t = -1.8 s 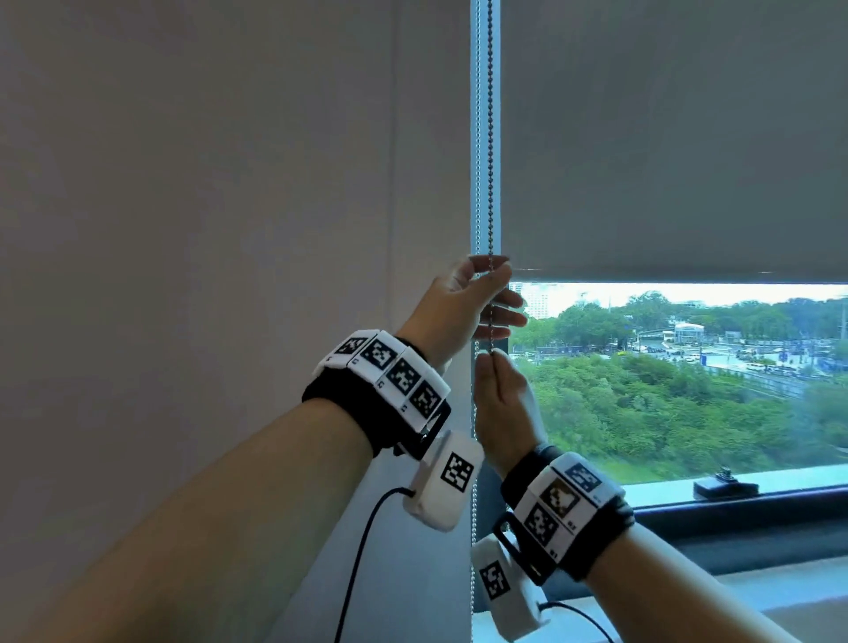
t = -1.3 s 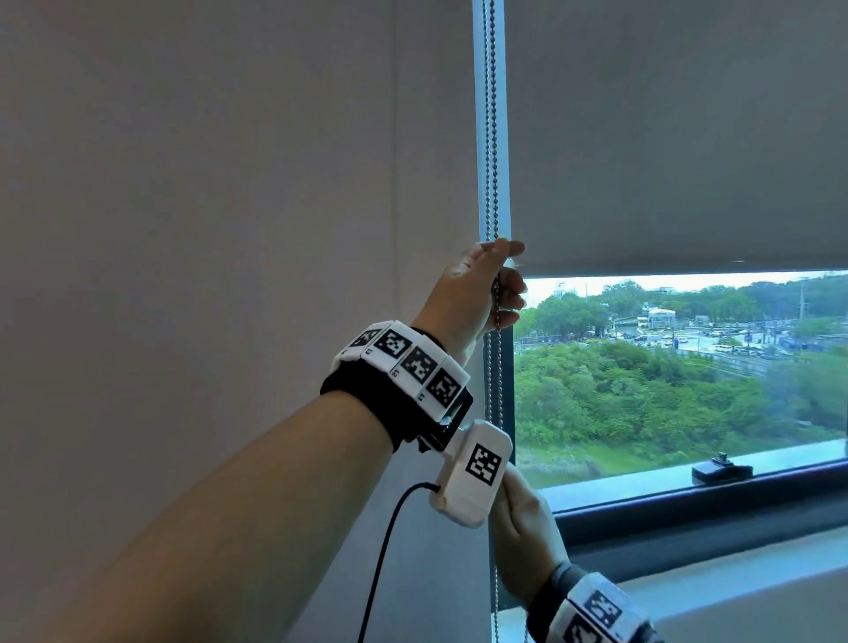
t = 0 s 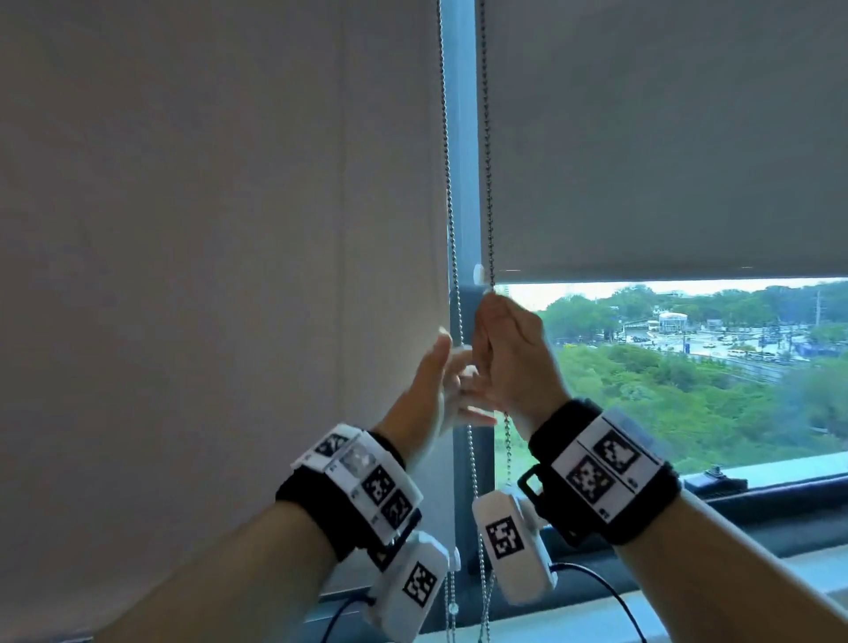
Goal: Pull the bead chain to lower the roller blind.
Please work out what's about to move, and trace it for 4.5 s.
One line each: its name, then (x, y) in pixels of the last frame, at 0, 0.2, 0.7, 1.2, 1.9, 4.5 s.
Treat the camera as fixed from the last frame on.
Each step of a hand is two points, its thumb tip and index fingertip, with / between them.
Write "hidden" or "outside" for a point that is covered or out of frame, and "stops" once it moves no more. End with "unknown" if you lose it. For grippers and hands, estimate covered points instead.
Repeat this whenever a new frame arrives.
metal bead chain: (492, 302) (502, 344) (503, 326) (491, 369) (496, 362) (471, 297)
grey roller blind: (223, 292) (231, 272) (240, 249) (239, 176) (231, 109) hidden
left hand: (450, 340)/(508, 380) (467, 258)/(518, 295) (501, 222)/(493, 254) (497, 389)/(500, 425) (447, 294)/(506, 324) (475, 289)/(473, 337)
right hand: (487, 293)/(483, 340) (491, 353)/(489, 396) (479, 447)/(464, 462) (504, 298)/(480, 306) (481, 365)/(468, 406) (503, 379)/(458, 399)

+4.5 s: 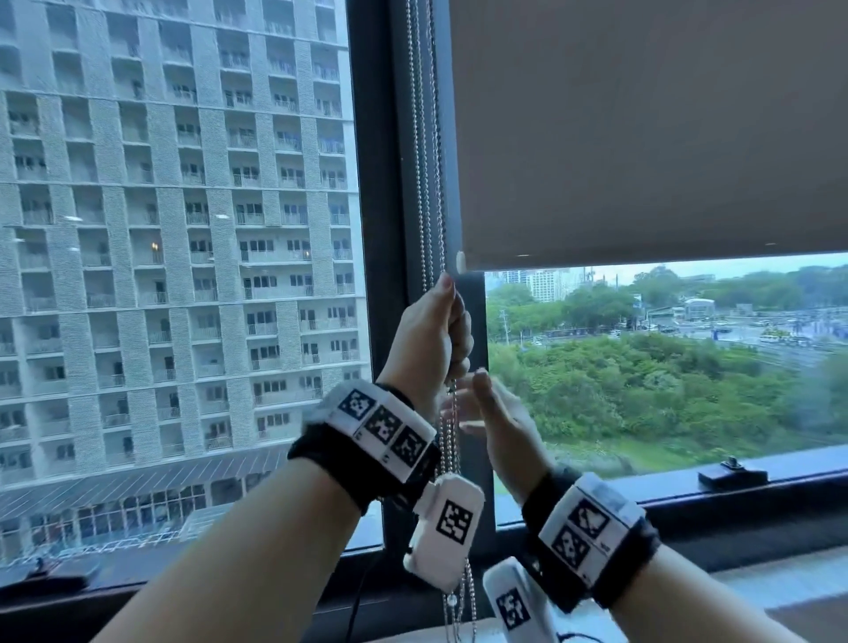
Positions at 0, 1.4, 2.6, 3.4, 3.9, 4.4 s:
metal bead chain: (444, 285) (433, 324) (473, 298) (453, 354) (446, 310) (415, 310)
left hand: (450, 277)/(446, 327) (422, 203)/(420, 236) (430, 262)/(488, 303) (444, 235)/(430, 283) (436, 252)/(433, 306) (419, 318)/(415, 375)
right hand: (477, 370)/(438, 391) (438, 422)/(419, 449) (468, 301)/(441, 332) (446, 454)/(432, 475) (473, 332)/(473, 334) (441, 306)/(451, 284)

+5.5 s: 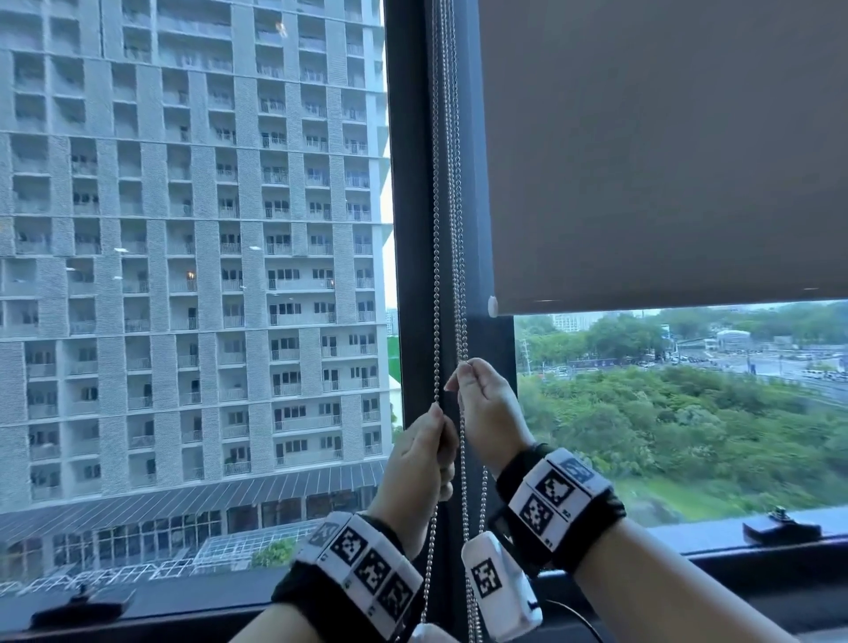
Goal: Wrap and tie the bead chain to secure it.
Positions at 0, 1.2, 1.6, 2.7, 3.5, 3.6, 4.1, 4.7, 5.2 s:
metal bead chain: (461, 358) (495, 301) (506, 403) (481, 323) (477, 325) (474, 327) (460, 300) (484, 313) (493, 327)
left hand: (440, 409)/(449, 451) (493, 389)/(543, 359) (503, 394)/(507, 393) (457, 322)/(483, 314) (484, 294)/(497, 316) (487, 288)/(490, 319) (429, 280)/(428, 324) (455, 374)/(462, 399) (424, 343)/(465, 326)
right hand: (462, 364)/(448, 388) (481, 389)/(461, 394) (518, 422)/(515, 413) (477, 308)/(464, 320) (480, 315)/(463, 328) (474, 323)/(461, 333) (474, 318)/(476, 338) (503, 315)/(496, 328) (496, 336)/(491, 342)

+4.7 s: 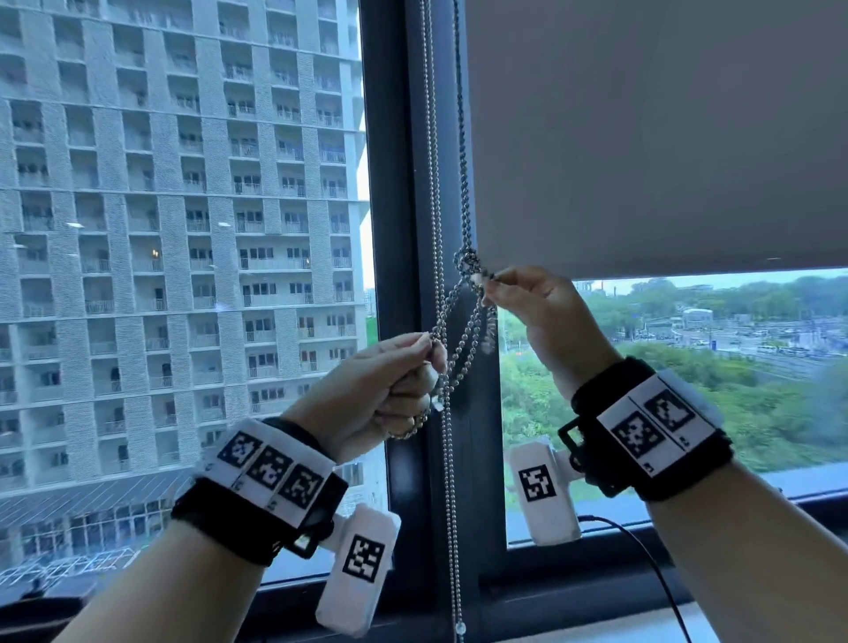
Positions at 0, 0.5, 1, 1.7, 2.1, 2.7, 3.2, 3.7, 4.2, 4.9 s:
metal bead chain: (468, 278) (477, 293) (483, 288) (484, 304) (445, 311) (473, 292) (479, 287) (472, 288) (449, 260) (462, 298)
left hand: (437, 344)/(444, 371) (403, 310)/(447, 292) (415, 392)/(405, 413) (430, 405)/(418, 456) (452, 444)/(448, 484) (451, 294)/(481, 294) (483, 263)/(500, 277) (477, 277)/(499, 297) (433, 275)/(439, 296) (441, 306)/(449, 271)
right hand: (487, 281)/(480, 295) (480, 304)/(475, 310) (497, 278)/(493, 287) (494, 311)/(493, 275) (438, 383)/(448, 383) (500, 291)/(496, 301) (517, 263)/(492, 255) (473, 273)/(458, 299) (541, 210)/(530, 245) (471, 431)/(462, 456)

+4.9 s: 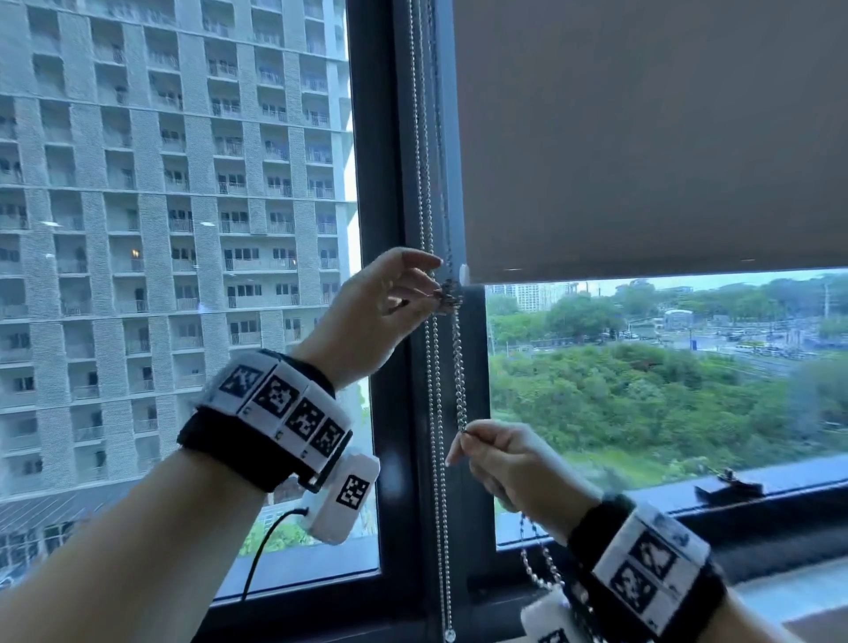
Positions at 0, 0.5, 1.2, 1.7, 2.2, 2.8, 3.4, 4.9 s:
metal bead chain: (452, 298) (460, 329) (460, 288) (460, 279) (454, 267) (449, 237) (443, 290) (474, 245)
left hand: (431, 307)/(439, 271) (464, 327)/(468, 318) (441, 281)/(442, 276) (441, 256)/(467, 255) (461, 236)/(458, 260) (405, 226)/(406, 263) (456, 370)/(438, 409) (464, 232)/(475, 240)
right hand: (461, 433)/(453, 459) (489, 402)/(497, 395) (458, 255)/(441, 264) (462, 254)/(441, 268) (456, 254)/(445, 263) (473, 250)/(464, 264) (448, 274)/(467, 250) (489, 228)/(500, 220)

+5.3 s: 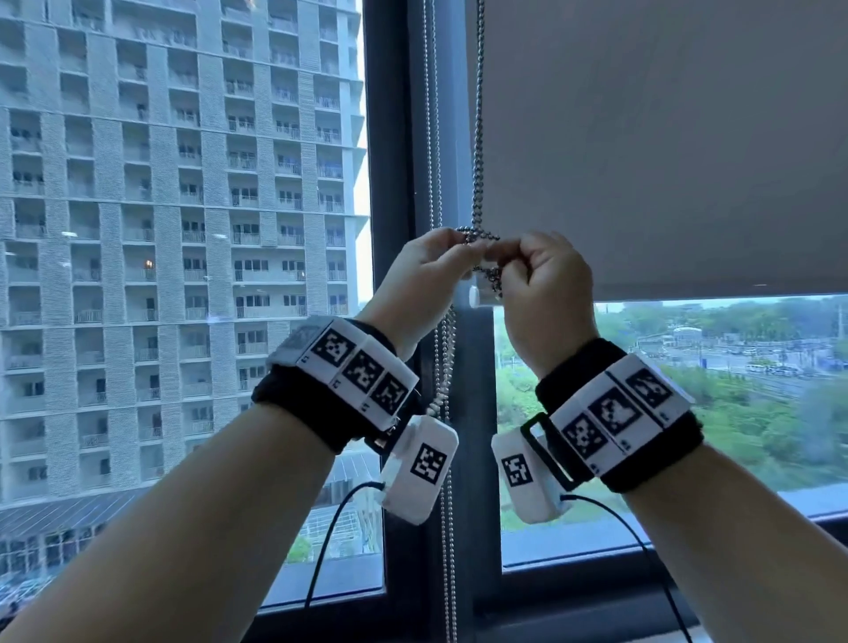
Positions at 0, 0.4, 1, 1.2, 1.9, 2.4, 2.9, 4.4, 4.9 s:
metal bead chain: (481, 259) (473, 269) (483, 252) (476, 252) (480, 244) (508, 272) (503, 268) (472, 285) (471, 283)
left hand: (483, 241)/(485, 258) (472, 259)/(494, 264) (462, 266)/(480, 277) (455, 256)/(467, 271) (461, 270)/(452, 263) (494, 286)/(498, 265) (466, 290)/(482, 277) (459, 297)/(460, 285) (474, 295)/(463, 290)
right hand: (518, 257)/(487, 255) (475, 252)/(452, 251) (511, 210)/(498, 246) (521, 207)/(530, 257) (539, 204)/(516, 213) (524, 254)/(504, 278) (548, 247)/(536, 270) (474, 324)/(476, 327) (473, 310)/(469, 317)

